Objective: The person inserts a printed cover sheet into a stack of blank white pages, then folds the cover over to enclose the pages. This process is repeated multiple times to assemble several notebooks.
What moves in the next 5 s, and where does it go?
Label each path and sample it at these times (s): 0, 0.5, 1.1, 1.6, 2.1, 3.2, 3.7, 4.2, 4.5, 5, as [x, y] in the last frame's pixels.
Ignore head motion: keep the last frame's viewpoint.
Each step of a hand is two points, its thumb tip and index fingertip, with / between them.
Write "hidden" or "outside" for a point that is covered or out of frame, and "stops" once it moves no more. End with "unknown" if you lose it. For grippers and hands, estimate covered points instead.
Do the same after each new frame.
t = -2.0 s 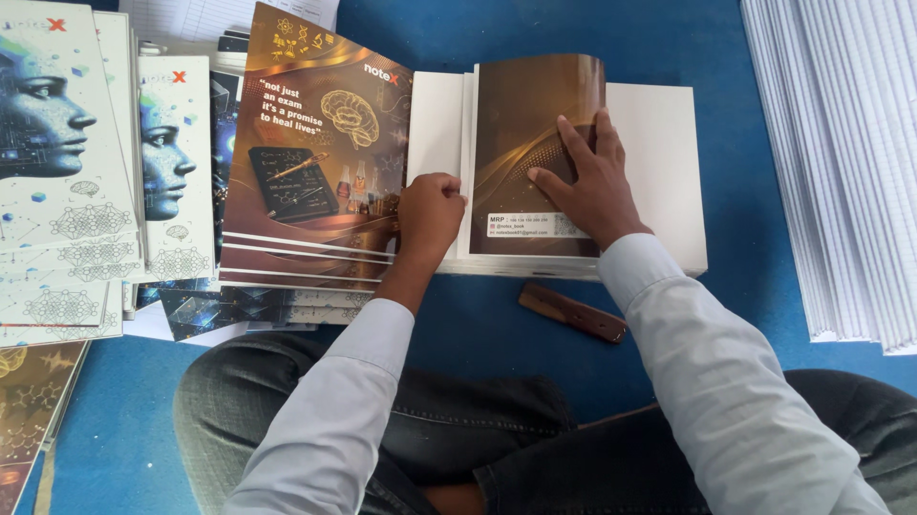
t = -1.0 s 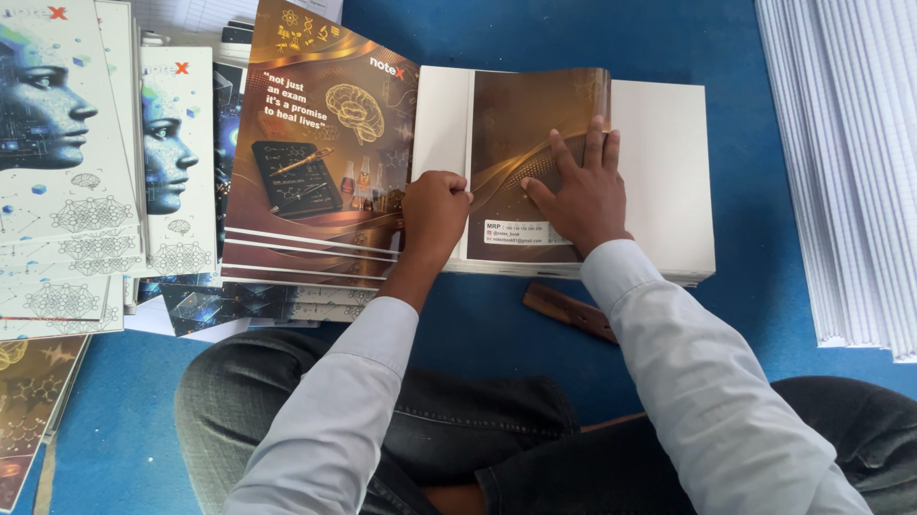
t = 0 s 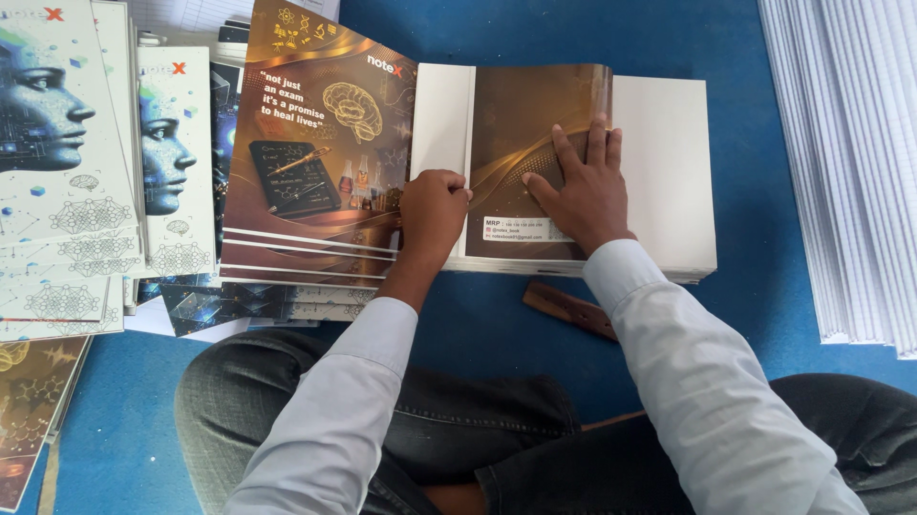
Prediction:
wooden creasing block: [573, 310] [573, 310] [573, 310] [573, 310] [573, 310] [564, 311] [590, 246] [612, 180] [618, 118] [613, 69]
left hand: [468, 191]/[464, 188] [468, 189]/[465, 186] [467, 190]/[464, 188] [467, 189]/[464, 193] [478, 190]/[484, 181] [514, 201]/[531, 172] [515, 204]/[530, 178] [529, 202]/[551, 179] stops
right hand: [526, 179]/[556, 126] [525, 180]/[556, 127] [527, 177]/[558, 127] [525, 180]/[556, 130] [526, 178]/[559, 132] [576, 321]/[573, 301] [607, 249]/[578, 214] [625, 198]/[609, 161] [632, 138]/[622, 95] [621, 95]/[622, 51]

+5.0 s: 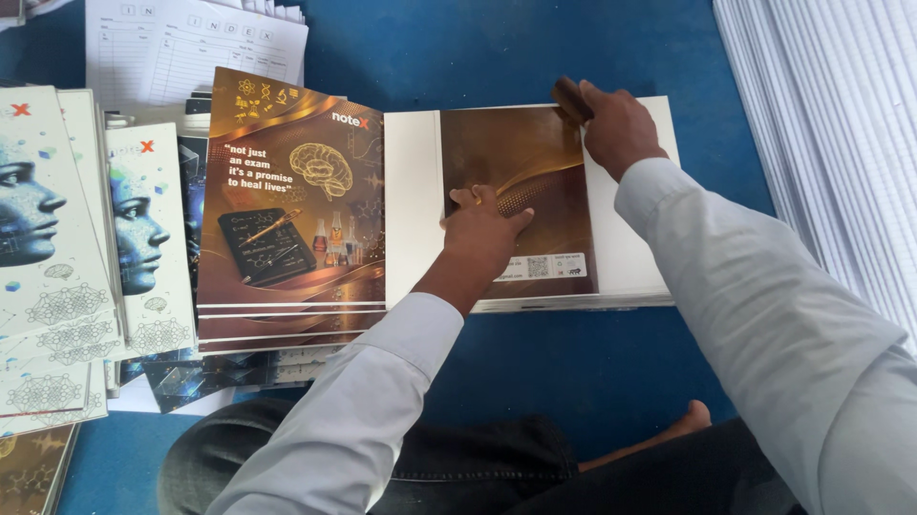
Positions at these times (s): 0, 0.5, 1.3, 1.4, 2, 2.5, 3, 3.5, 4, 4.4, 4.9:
brown printed notebook cover sheet: [517, 199] [513, 193] [512, 193] [512, 194] [507, 195] [448, 188] [448, 200] [437, 200] [450, 199] [445, 198] [429, 191]
wooden creasing block: [576, 103] [574, 220] [569, 363] [569, 344] stops
left hand: [511, 242]/[528, 214] [487, 236]/[490, 193] [486, 235]/[490, 193] [484, 237]/[488, 195] [537, 243]/[511, 215] [507, 199]/[461, 163] [511, 240]/[456, 219] [525, 238]/[455, 201] [457, 240]/[438, 224] [510, 229]/[454, 218] [496, 226]/[473, 226]
right hand: [591, 121]/[587, 79] [591, 233]/[572, 196] [578, 345]/[569, 330] [575, 308]/[579, 298] [583, 252]/[571, 240] [561, 287]/[531, 228] [561, 282]/[550, 241] [554, 286]/[527, 239] [561, 285]/[549, 247] [552, 287]/[536, 243] [552, 292]/[522, 236]

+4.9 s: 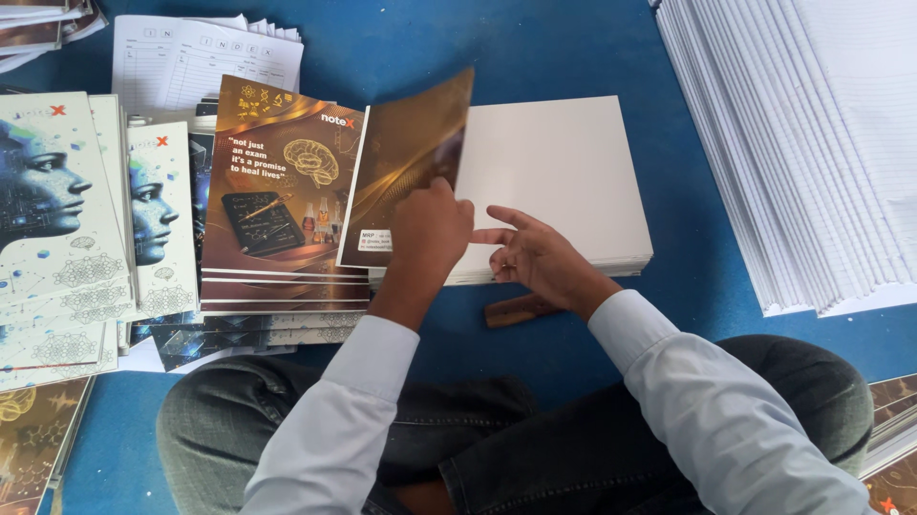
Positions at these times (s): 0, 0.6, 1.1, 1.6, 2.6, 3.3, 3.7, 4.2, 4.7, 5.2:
brown printed notebook cover sheet: [405, 175] [325, 143] [290, 178] stops
brown printed notebook cover sheet: [509, 182] [509, 182] [489, 183] [491, 180] [495, 174] [510, 165] [497, 162] [461, 160] [440, 143] [404, 148]
left hand: [462, 200]/[443, 202] [286, 160]/[268, 156] [226, 209]/[206, 202] [250, 182]/[225, 144] [388, 206]/[386, 201] [415, 206]/[411, 210] [419, 203]/[412, 207] [421, 205]/[416, 200] [429, 204]/[413, 187] [441, 191]/[420, 215]
right hand: [510, 253]/[487, 210] [538, 232]/[544, 220] [603, 211]/[654, 208] [622, 197]/[649, 190] [657, 184]/[659, 192] [679, 172]/[698, 175] [659, 158]/[676, 160] [513, 180]/[541, 150] [481, 191]/[472, 181] [465, 189]/[456, 177]

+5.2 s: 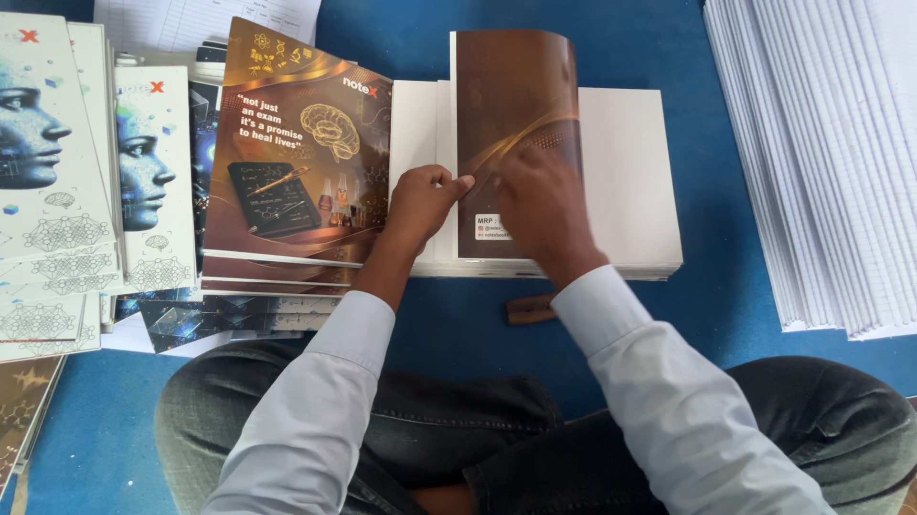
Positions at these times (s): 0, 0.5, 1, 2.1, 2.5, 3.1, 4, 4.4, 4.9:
brown printed notebook cover sheet: [517, 146] [515, 153] [510, 161] stops
wooden creasing block: [534, 309] [534, 309] [534, 309] [534, 309] [534, 309] [549, 311] [560, 252] [565, 227] [567, 173]
left hand: [473, 178]/[448, 203] [469, 182]/[434, 165] [445, 192]/[424, 165] [471, 189]/[472, 194] [506, 229]/[491, 177] [505, 230]/[495, 175] [501, 223]/[497, 181] [502, 225]/[502, 183] [513, 211]/[510, 190]
right hand: [505, 180]/[496, 165] [532, 153]/[558, 103] [514, 160]/[542, 115] [517, 168]/[544, 130] [534, 168]/[547, 146] [570, 313]/[562, 302] [575, 265]/[553, 225] [585, 240]/[564, 201] [587, 192]/[571, 151]

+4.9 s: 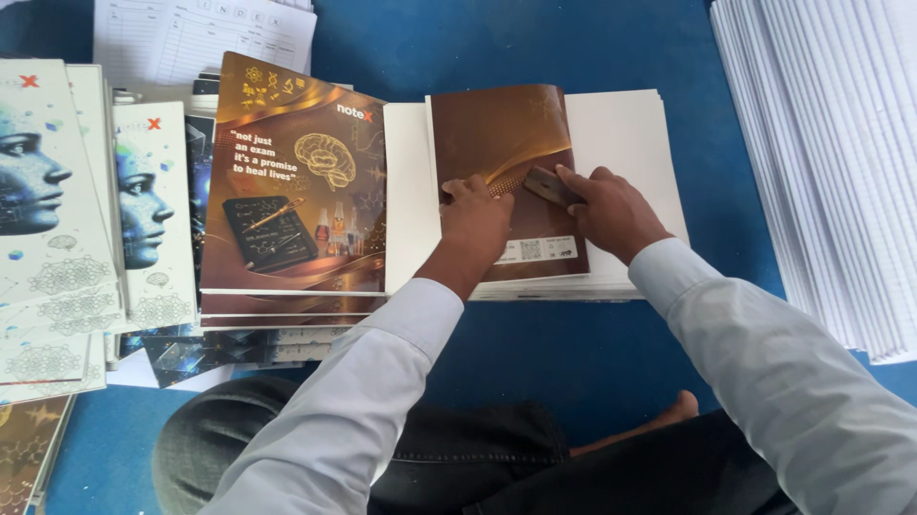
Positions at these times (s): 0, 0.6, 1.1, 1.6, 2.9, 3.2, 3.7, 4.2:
wooden creasing block: [555, 189] [556, 196] [555, 146] [557, 92] [567, 266] [557, 308] [573, 359] [573, 359]
left hand: [505, 226]/[502, 205] [507, 275]/[514, 193] [510, 280]/[515, 192] [512, 278]/[515, 192] [509, 278]/[514, 196] [506, 278]/[511, 196] [505, 278]/[510, 197] [584, 258]/[522, 182]
right hand: [577, 205]/[560, 165] [572, 215]/[559, 173] [569, 165]/[561, 124] [567, 114]/[569, 72] [582, 282]/[557, 246] [574, 321]/[548, 295] [575, 250]/[586, 238] [588, 213]/[555, 228]

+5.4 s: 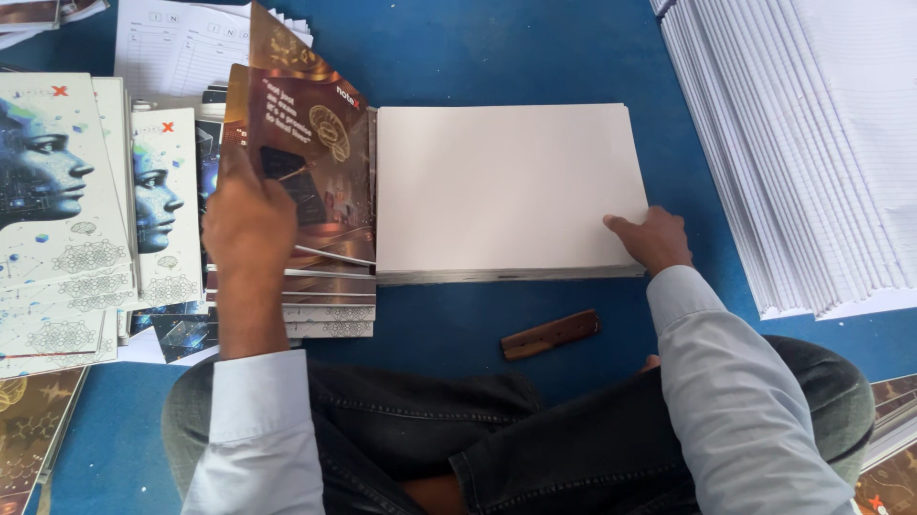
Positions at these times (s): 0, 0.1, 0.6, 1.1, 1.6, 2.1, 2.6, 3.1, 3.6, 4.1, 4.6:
brown printed notebook cover sheet: [312, 143] [302, 156] [297, 167] stops
brown printed notebook cover sheet: [509, 187] [506, 185] [516, 183] [521, 181] [547, 179] [547, 178] [533, 159] [522, 154] [503, 170] [501, 175] [498, 179]
left hand: [267, 182]/[241, 158] [250, 194]/[221, 160] [292, 178]/[274, 158] [393, 192]/[382, 186] [421, 204]/[412, 196] [438, 207]/[423, 191] [436, 209]/[425, 193] [433, 209]/[427, 192] [425, 207]/[427, 190] [436, 201]/[428, 196] [434, 201]/[430, 195]
right hand: [607, 218]/[647, 218] [616, 213]/[646, 210] [649, 196]/[659, 187] [653, 189]/[660, 187] [685, 158]/[682, 167] [624, 135]/[629, 139] [512, 172]/[517, 143] [514, 190]/[549, 117] [506, 183]/[509, 140] [492, 188]/[500, 149] [485, 187]/[493, 150]

